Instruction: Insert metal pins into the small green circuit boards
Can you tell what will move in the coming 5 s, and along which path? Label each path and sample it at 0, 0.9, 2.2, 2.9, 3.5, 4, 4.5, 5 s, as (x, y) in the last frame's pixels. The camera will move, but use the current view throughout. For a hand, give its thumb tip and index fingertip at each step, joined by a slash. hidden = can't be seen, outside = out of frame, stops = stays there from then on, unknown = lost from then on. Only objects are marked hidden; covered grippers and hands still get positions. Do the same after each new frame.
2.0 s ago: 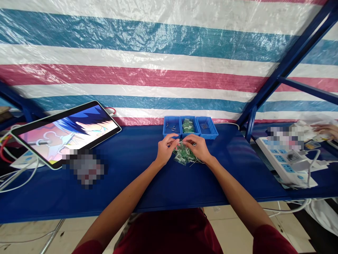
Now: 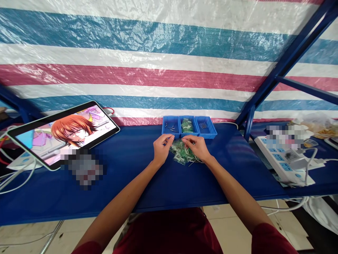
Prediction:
thin metal pin: (174, 137) (180, 140) (181, 140) (177, 139) (176, 139) (176, 143) (179, 135) (181, 136)
left hand: (174, 138)/(174, 137) (180, 142)/(181, 140) (180, 143)/(182, 142) (177, 139)/(176, 138) (176, 140)/(175, 141) (175, 143)/(176, 144) (178, 135)/(180, 135) (180, 138)/(181, 135)
right hand: (183, 140)/(181, 141) (184, 139)/(186, 142) (187, 135)/(184, 134) (182, 142)/(181, 142) (187, 137)/(185, 140) (184, 145)/(182, 146) (187, 138)/(186, 139) (188, 136)/(190, 137)

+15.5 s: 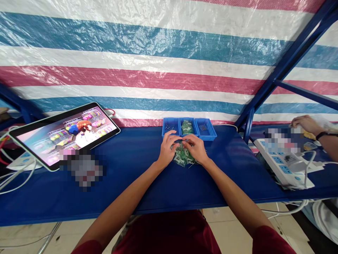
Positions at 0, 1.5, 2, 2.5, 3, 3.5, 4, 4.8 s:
right hand: (183, 142)/(182, 142) (184, 141)/(181, 142) (185, 141)/(182, 142) (182, 143)/(181, 142) (183, 141)/(182, 144) (183, 140)/(184, 148) (188, 136)/(185, 142) (187, 136)/(185, 143)

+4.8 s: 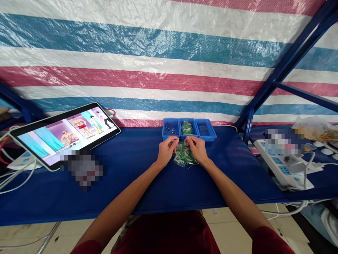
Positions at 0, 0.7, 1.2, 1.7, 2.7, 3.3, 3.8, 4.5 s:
thin metal pin: (178, 140) (178, 140) (177, 140) (179, 142) (178, 140) (179, 140) (175, 137) (183, 147)
left hand: (178, 141)/(178, 140) (179, 141)/(177, 139) (177, 140)/(176, 142) (179, 142)/(178, 142) (178, 141)/(178, 139) (179, 142)/(181, 141) (174, 137)/(175, 136) (183, 147)/(178, 153)
right hand: (187, 136)/(185, 144) (183, 141)/(183, 143) (182, 142)/(182, 144) (181, 144)/(180, 146) (185, 139)/(183, 142) (184, 142)/(180, 141) (185, 141)/(181, 142) (189, 140)/(187, 142)

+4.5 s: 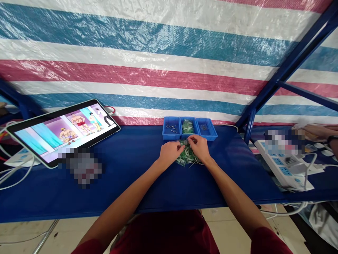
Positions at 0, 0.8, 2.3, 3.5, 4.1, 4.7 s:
thin metal pin: (184, 146) (185, 146) (181, 142) stops
left hand: (184, 146)/(179, 151) (184, 148)/(184, 147) (180, 144)/(181, 145) (178, 141)/(180, 141) stops

